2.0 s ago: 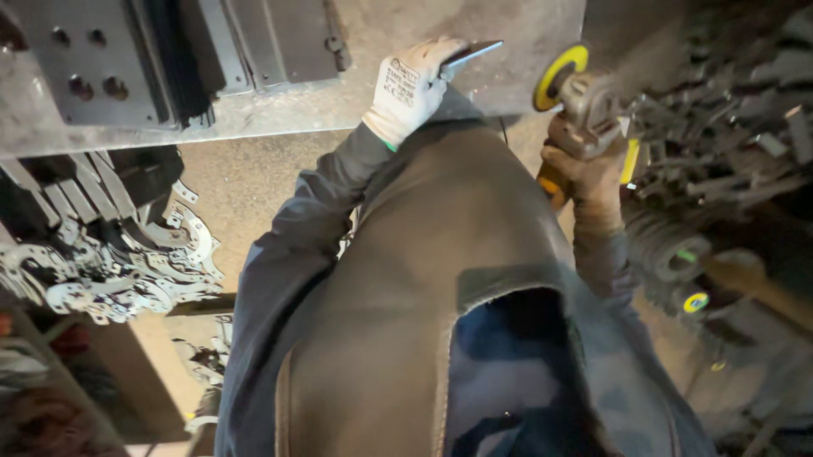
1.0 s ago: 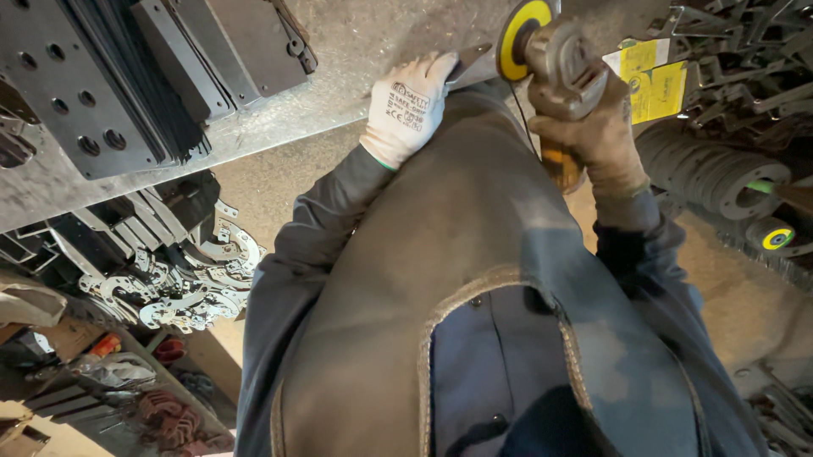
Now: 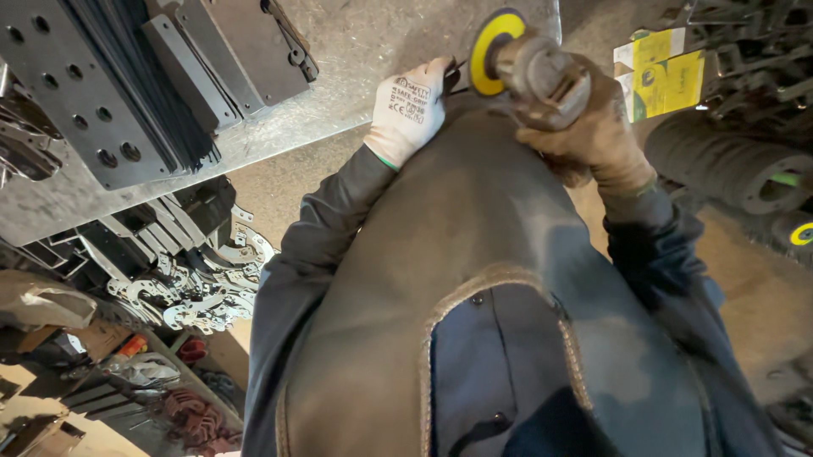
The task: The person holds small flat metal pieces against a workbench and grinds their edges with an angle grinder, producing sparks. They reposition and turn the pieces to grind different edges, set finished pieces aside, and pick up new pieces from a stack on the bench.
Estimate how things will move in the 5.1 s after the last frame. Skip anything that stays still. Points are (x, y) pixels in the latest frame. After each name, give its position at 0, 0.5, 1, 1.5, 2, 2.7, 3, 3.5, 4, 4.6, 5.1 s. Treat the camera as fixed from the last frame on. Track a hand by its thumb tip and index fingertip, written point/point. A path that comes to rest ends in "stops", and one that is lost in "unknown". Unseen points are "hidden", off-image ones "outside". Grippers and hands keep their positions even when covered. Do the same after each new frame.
angle grinder with yellow disc: (540, 84) (560, 67) (568, 68) (560, 56) (528, 33) (551, 30) (514, 52) (546, 43) (553, 43) (551, 69) (550, 67)
dark notched metal plate: (450, 74) (466, 71) (437, 27) (445, 22) (440, 42) (435, 37) (427, 58) (443, 46) (402, 61) (454, 46) (462, 63)
left hand: (441, 84)/(446, 67) (451, 87)/(459, 68) (424, 38)/(414, 23) (424, 46)/(421, 33) (428, 59)/(434, 37) (405, 71)/(414, 44) (418, 66)/(422, 49) (414, 72)/(417, 52) (374, 82)/(371, 73) (437, 57)/(440, 47) (446, 81)/(453, 64)
right hand: (520, 130)/(554, 59) (534, 116)/(549, 56) (540, 112)/(564, 62) (534, 107)/(576, 40) (506, 93)/(538, 9) (530, 78)/(541, 41) (506, 111)/(525, 34) (525, 88)/(529, 42) (528, 87)/(539, 43) (524, 114)/(572, 51) (526, 118)/(543, 61)

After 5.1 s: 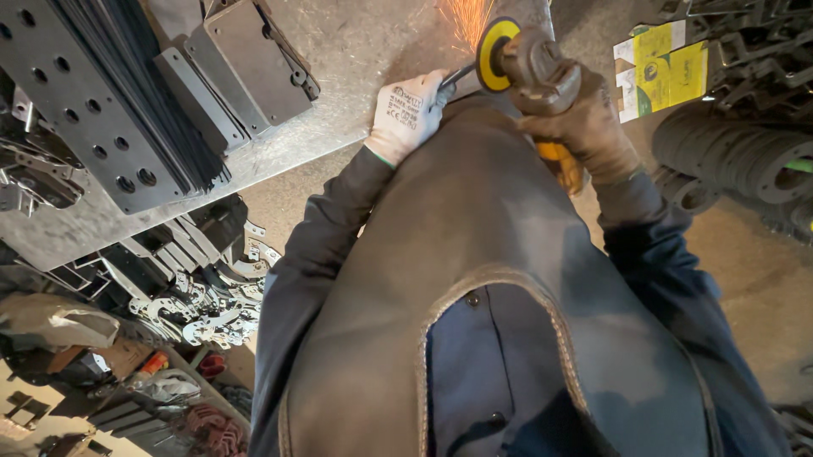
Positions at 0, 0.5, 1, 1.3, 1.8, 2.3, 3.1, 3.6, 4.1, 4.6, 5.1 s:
angle grinder with yellow disc: (539, 76) (547, 82) (543, 81) (543, 81) (554, 77) (541, 81) (551, 74) (541, 51) (531, 49) (539, 80) (541, 74)
dark notched metal plate: (455, 76) (457, 93) (459, 91) (458, 90) (456, 88) (456, 89) (386, 86) (437, 68) (447, 75) (450, 90) (453, 93)
left hand: (441, 94)/(446, 78) (439, 107)/(446, 87) (438, 111)/(446, 87) (438, 111)/(447, 87) (436, 107)/(441, 85) (433, 106)/(441, 85) (351, 53)/(399, 39) (435, 83)/(431, 75) (448, 94)/(450, 75) (434, 104)/(443, 79) (441, 105)/(440, 90)
right hand: (519, 125)/(532, 70) (531, 134)/(534, 88) (528, 134)/(528, 84) (527, 133)/(527, 82) (536, 127)/(539, 82) (526, 132)/(531, 70) (533, 117)/(544, 80) (516, 108)/(549, 38) (509, 105)/(541, 40) (530, 139)/(535, 78) (527, 117)/(524, 74)

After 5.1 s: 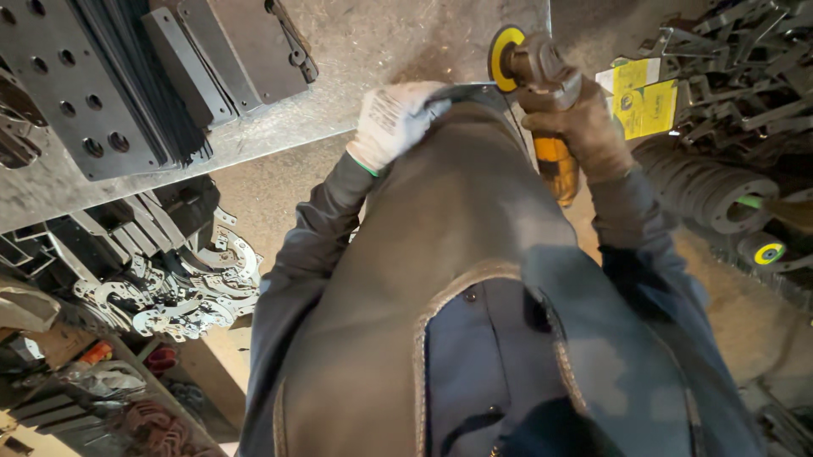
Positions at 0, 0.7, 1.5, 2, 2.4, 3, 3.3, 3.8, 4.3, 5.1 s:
angle grinder with yellow disc: (542, 83) (560, 70) (567, 68) (559, 67) (551, 71) (507, 78) (517, 72) (534, 67) (520, 74) (555, 59)
dark notched metal plate: (455, 91) (384, 69) (367, 60) (409, 71) (432, 60) (432, 86) (438, 81) (442, 81) (436, 81) (455, 70)
left hand: (443, 102)/(442, 86) (330, 37)/outside (329, 46)/(331, 39) (388, 76)/(388, 67) (411, 71)/(404, 67) (428, 93)/(434, 69) (422, 98)/(430, 71) stops
right hand: (526, 123)/(526, 81) (537, 117)/(537, 61) (542, 114)/(553, 64) (539, 117)/(548, 76) (529, 118)/(536, 84) (497, 133)/(525, 62) (504, 123)/(539, 55) (514, 110)/(540, 62) (505, 121)/(532, 66) (532, 98)/(576, 46)

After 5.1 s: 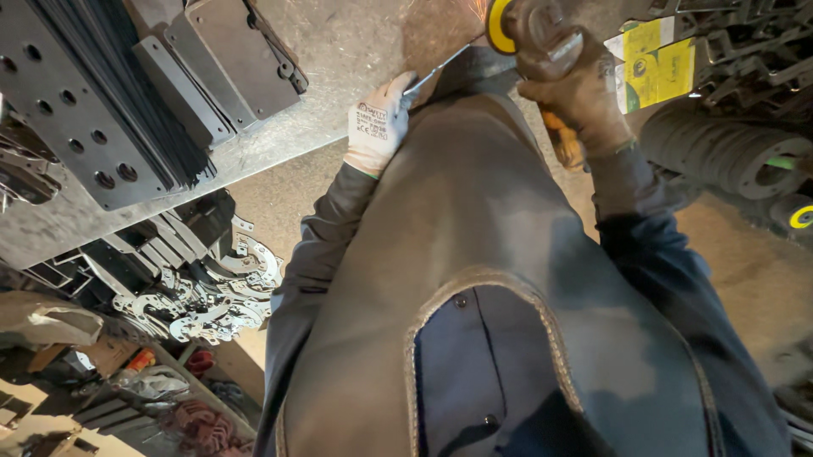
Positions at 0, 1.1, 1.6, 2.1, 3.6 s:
angle grinder with yellow disc: (541, 43) (559, 69) (568, 79) (567, 73) (544, 64)
dark notched metal plate: (440, 66) (403, 78) (444, 64) (351, 76) (350, 108)
left hand: (407, 96)/(411, 74) (372, 90)/(370, 81) (433, 68)/(438, 60) (346, 11)/(377, 36) (313, 96)/(364, 64)
right hand: (521, 86)/(562, 27) (534, 110)/(556, 71) (538, 121)/(556, 80) (537, 116)/(550, 74) (526, 113)/(538, 63)

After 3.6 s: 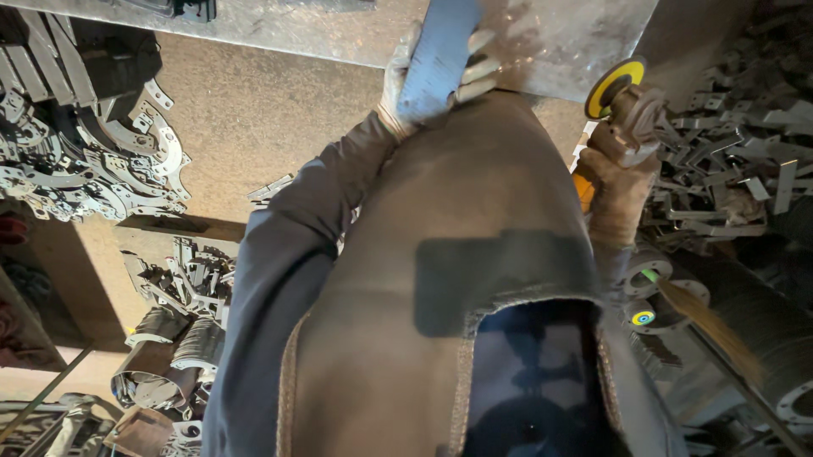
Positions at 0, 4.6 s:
angle grinder with yellow disc: (626, 124) (665, 131)
right hand: (587, 157)/(619, 119) (623, 155)/(644, 133)

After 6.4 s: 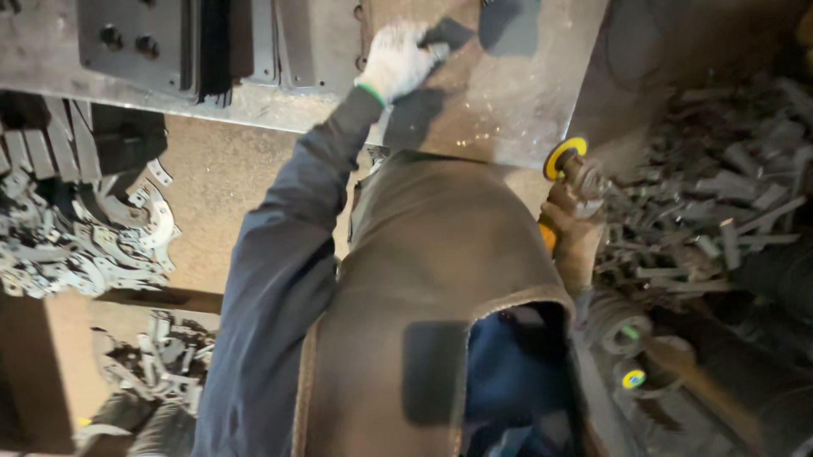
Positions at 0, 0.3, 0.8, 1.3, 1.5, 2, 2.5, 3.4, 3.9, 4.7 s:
angle grinder with yellow disc: (574, 185) (575, 184) (552, 173) (562, 180) (560, 176) (556, 179) (555, 178) (558, 180) (549, 173) (555, 182)
dark notched metal plate: (442, 36) (501, 116) (491, 144) (487, 142) (472, 133) (470, 134) (472, 137) (492, 142) (490, 148) (481, 104)
left hand: (461, 38)/(441, 10) (497, 124)/(498, 116) (479, 146)/(494, 135) (474, 151)/(492, 138) (473, 153)/(492, 138) (469, 153)/(490, 140) (470, 154)/(489, 141) (470, 148)/(478, 138) (473, 151)/(481, 143) (469, 127)/(484, 104)
right hand: (544, 208)/(563, 181) (545, 208)/(566, 177) (526, 208)/(563, 168) (535, 210)/(558, 181) (532, 207)/(563, 174) (532, 208)/(558, 175) (531, 208)/(559, 175) (532, 208)/(559, 176) (525, 197)/(555, 166) (533, 213)/(558, 175)

